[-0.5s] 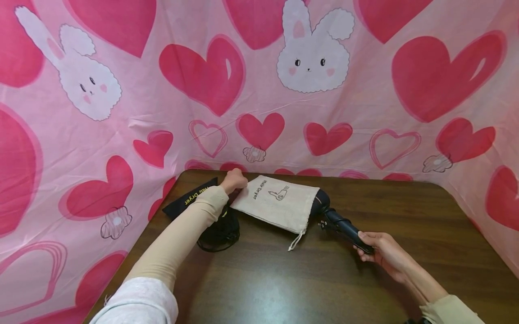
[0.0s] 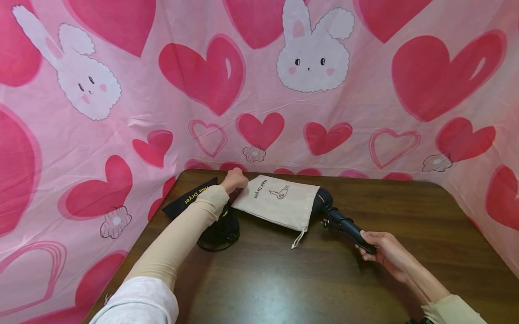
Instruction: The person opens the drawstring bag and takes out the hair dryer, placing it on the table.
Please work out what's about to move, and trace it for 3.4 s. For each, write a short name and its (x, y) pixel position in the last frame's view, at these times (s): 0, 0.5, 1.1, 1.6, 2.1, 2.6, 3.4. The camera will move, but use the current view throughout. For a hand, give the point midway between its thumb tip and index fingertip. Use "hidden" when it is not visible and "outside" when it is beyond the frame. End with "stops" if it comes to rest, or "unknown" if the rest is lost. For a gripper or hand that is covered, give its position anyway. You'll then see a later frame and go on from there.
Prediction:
dark hair dryer: (331, 212) (335, 209) (338, 209) (341, 209) (345, 209) (351, 207) (359, 204)
right hand: (359, 238) (363, 236) (366, 235) (370, 235) (373, 237) (379, 235) (387, 233)

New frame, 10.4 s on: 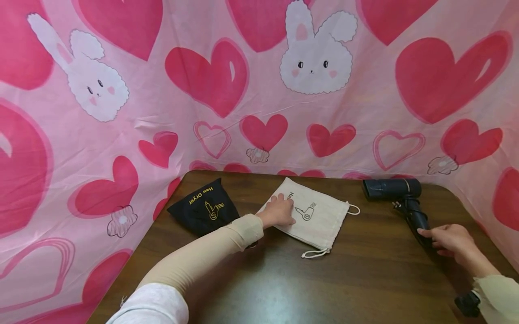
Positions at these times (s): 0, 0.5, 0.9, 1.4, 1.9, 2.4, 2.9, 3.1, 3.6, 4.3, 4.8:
beige drawstring bag: (306, 213) (310, 216) (314, 217) (320, 219) (327, 221) (335, 223) (341, 226) (345, 227) (349, 228) stops
left hand: (293, 218) (297, 219) (301, 221) (307, 222) (315, 224) (325, 228) (332, 229) (335, 229) (339, 230) (340, 231) (336, 225)

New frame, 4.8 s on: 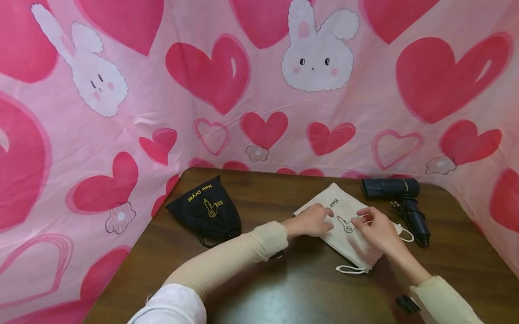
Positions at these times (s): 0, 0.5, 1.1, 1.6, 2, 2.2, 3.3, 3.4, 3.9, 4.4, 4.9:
left hand: (335, 223) (331, 222) (315, 216) (298, 213) (290, 207) (282, 206) (249, 209) (245, 210) (227, 218) (214, 229) (207, 241)
right hand: (357, 218) (353, 214) (340, 209) (328, 209) (322, 209) (319, 208) (299, 206) (298, 206) (291, 207) (281, 210) (269, 214)

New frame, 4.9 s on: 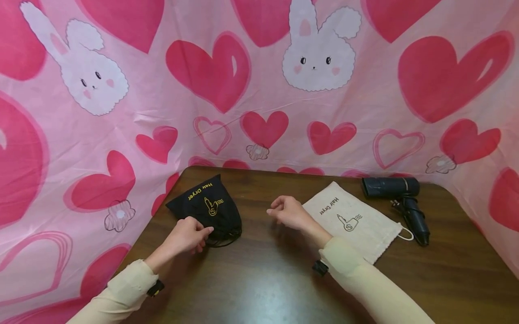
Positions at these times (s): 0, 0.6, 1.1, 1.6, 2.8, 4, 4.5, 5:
black drawstring bag: (207, 207) (207, 207) (207, 207) (206, 207) (211, 207) (222, 210) (225, 211) (229, 212)
left hand: (207, 240) (208, 239) (212, 238) (214, 239) (219, 237) (233, 239) (237, 241) (240, 244)
right hand: (269, 212) (260, 217) (256, 221) (256, 223) (257, 223) (262, 221) stops

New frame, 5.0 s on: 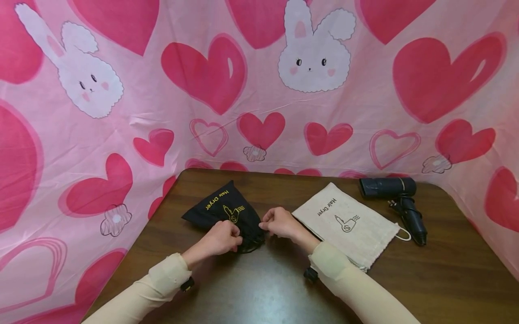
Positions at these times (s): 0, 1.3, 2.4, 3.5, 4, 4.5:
left hand: (238, 246) (240, 255) (244, 252) stops
right hand: (261, 227) (263, 239) (263, 237) (267, 234) stops

